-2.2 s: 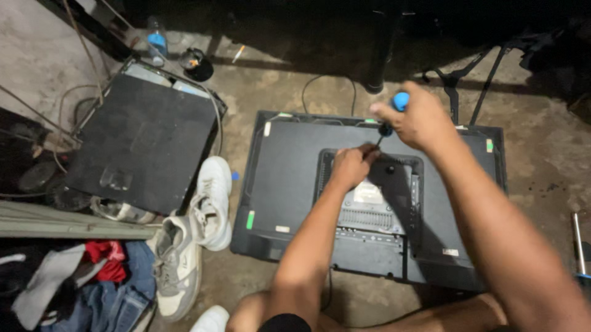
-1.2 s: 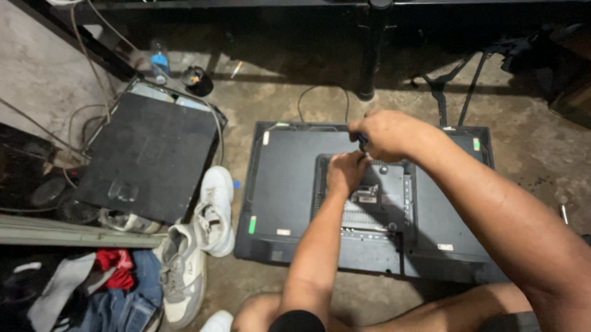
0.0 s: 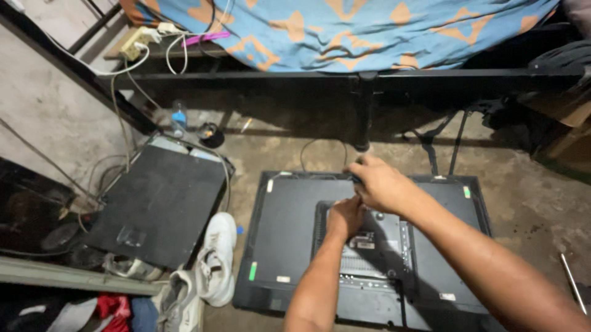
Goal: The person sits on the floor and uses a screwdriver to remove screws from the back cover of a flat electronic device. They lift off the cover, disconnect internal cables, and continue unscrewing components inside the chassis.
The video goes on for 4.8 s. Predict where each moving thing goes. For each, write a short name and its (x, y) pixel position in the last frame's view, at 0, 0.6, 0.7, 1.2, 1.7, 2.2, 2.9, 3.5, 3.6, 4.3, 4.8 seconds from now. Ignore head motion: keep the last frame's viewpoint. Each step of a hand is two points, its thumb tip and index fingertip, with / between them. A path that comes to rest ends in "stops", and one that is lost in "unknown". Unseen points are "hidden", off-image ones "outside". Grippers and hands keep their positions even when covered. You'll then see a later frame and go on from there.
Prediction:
blue and black screwdriver: (357, 183) (361, 182) (367, 183) (367, 184) (370, 187) (378, 186) (316, 189) (310, 192) (310, 193) (309, 187) (310, 194)
left hand: (365, 205)/(361, 200) (365, 204)/(361, 199) (365, 205)/(364, 201) (372, 210)/(358, 193) (371, 213)/(362, 198) (370, 210)/(359, 193) (305, 204)/(307, 199) (319, 200)/(322, 199) (319, 200)/(322, 200) (323, 200)/(320, 196) (324, 201)/(322, 198)
right hand: (355, 186)/(345, 171) (360, 182)/(363, 154) (356, 185)/(362, 153) (362, 179)/(365, 146) (369, 178)/(372, 149) (384, 176)/(384, 149) (322, 177)/(318, 156) (310, 187)/(305, 165) (307, 186)/(303, 165) (308, 190)/(300, 171) (308, 195)/(308, 176)

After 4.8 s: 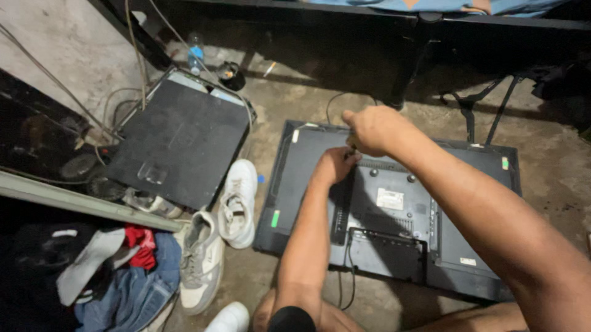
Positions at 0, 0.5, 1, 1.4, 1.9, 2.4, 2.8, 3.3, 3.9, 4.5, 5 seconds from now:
blue and black screwdriver: (353, 143) (352, 138) (353, 132) (352, 129) (355, 126) (371, 133) (377, 132) (370, 180) (359, 186) (348, 184) (355, 184)
left hand: (359, 155)/(354, 152) (363, 150)/(354, 149) (363, 145)/(354, 143) (364, 148)/(351, 145) (366, 145)/(357, 143) (327, 141)/(335, 149) (336, 152)/(341, 151) (329, 178)/(332, 184) (361, 189)/(356, 184) stops
right hand: (351, 144)/(353, 123) (349, 128)/(356, 114) (350, 136)/(351, 100) (348, 135)/(352, 101) (348, 127)/(363, 106) (373, 121)/(372, 105) (386, 114)/(391, 94) (373, 170)/(373, 156) (364, 177)/(359, 161) (349, 174)/(360, 163) (351, 172)/(368, 149)

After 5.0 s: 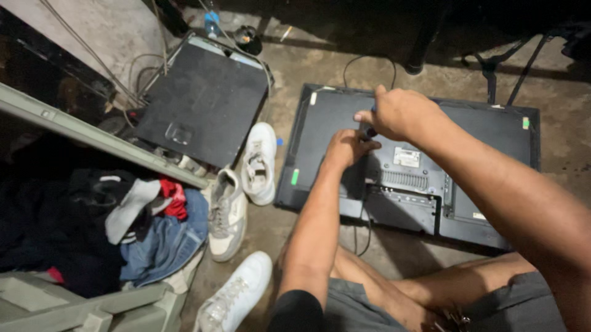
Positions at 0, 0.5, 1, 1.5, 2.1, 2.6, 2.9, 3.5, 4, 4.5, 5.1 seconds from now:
blue and black screwdriver: (368, 133) (367, 130) (368, 127) (368, 122) (378, 124) (381, 125) (393, 124) (369, 156) (347, 170) (353, 173) (429, 162)
left hand: (375, 145)/(365, 142) (375, 144)/(366, 142) (376, 146)/(364, 137) (374, 145)/(364, 139) (349, 158)/(347, 145) (354, 156)/(351, 152) (355, 165)/(353, 162) (359, 177)/(356, 167) (353, 178)/(353, 174) stops
right hand: (364, 119)/(382, 98) (365, 127)/(358, 105) (366, 127)/(371, 102) (359, 129)/(367, 99) (386, 120)/(374, 105) (396, 113)/(389, 99) (411, 103)/(406, 88) (383, 140)/(379, 129) (347, 156)/(359, 147) (368, 171)/(353, 164) (345, 183)/(333, 175)

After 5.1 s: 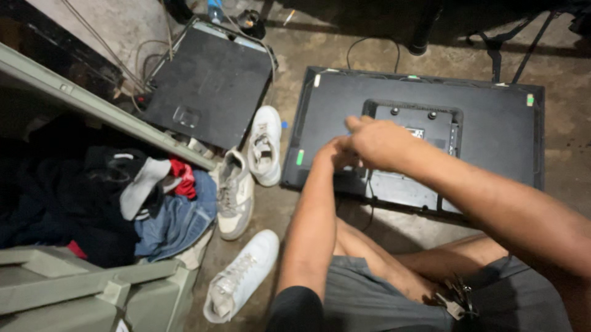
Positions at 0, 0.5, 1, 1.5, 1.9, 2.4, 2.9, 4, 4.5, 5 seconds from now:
blue and black screwdriver: (439, 137) (498, 131) (537, 186) (570, 235) (556, 240) (575, 245) stops
blue and black screwdriver: hidden hidden outside outside outside outside hidden (558, 169) (497, 138) (483, 135)
left hand: (363, 160)/(360, 157) (378, 166)/(367, 158) (375, 170)/(362, 163) (373, 171)/(355, 163) (414, 176)/(418, 169) (590, 188)/outside (467, 144)/(464, 117) (454, 153)/(450, 115) (395, 131)/(365, 116) (376, 128)/(372, 140)
right hand: (356, 157)/(343, 150) (518, 166)/(526, 144) (566, 211)/(570, 197) (586, 266)/outside (578, 284)/outside (579, 173)/(565, 168) (589, 171)/outside (510, 188)/(523, 182) (457, 155)/(456, 157) (448, 153)/(457, 151)

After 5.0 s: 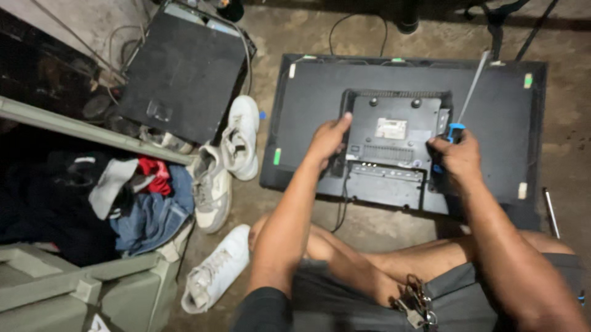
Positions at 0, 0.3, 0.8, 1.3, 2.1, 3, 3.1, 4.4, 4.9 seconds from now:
blue and black screwdriver: (457, 127) (458, 127) (453, 126) (468, 121) (496, 146) (474, 150) (476, 150) (554, 148) (560, 149)
left hand: (347, 117)/(348, 128) (354, 121)/(344, 125) (350, 118)/(343, 118) (355, 118)/(336, 119) (360, 119)/(356, 126) (412, 171)/(413, 140) (411, 169)/(410, 143) outside outside/(523, 306)
right hand: (430, 140)/(441, 137) (435, 141)/(446, 137) (434, 140)/(445, 136) (444, 132)/(454, 131) (467, 152)/(474, 152) (443, 159)/(447, 159) (445, 160)/(448, 159) (504, 147)/(505, 148) (507, 148)/(508, 147)

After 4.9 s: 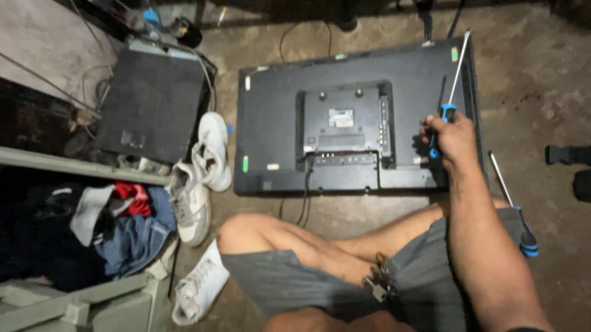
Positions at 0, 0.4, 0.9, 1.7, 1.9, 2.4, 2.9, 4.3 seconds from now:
blue and black screwdriver: (449, 108) (435, 114) (434, 116) (431, 114) (410, 118) (402, 120) (401, 117) (405, 114)
left hand: (389, 285)/(405, 239) (405, 195)/(410, 170) (385, 99)/(374, 79) (384, 94)/(376, 70) (382, 90)/(376, 71) (379, 91)/(375, 79) (381, 88)/(378, 69) (372, 160)/(364, 149)
right hand: (431, 117)/(432, 116) (420, 125)/(425, 124) (424, 128)/(437, 123) (421, 125)/(432, 123) (400, 129)/(402, 131) (387, 133)/(390, 129) (387, 132)/(390, 126) (395, 125)/(395, 124)

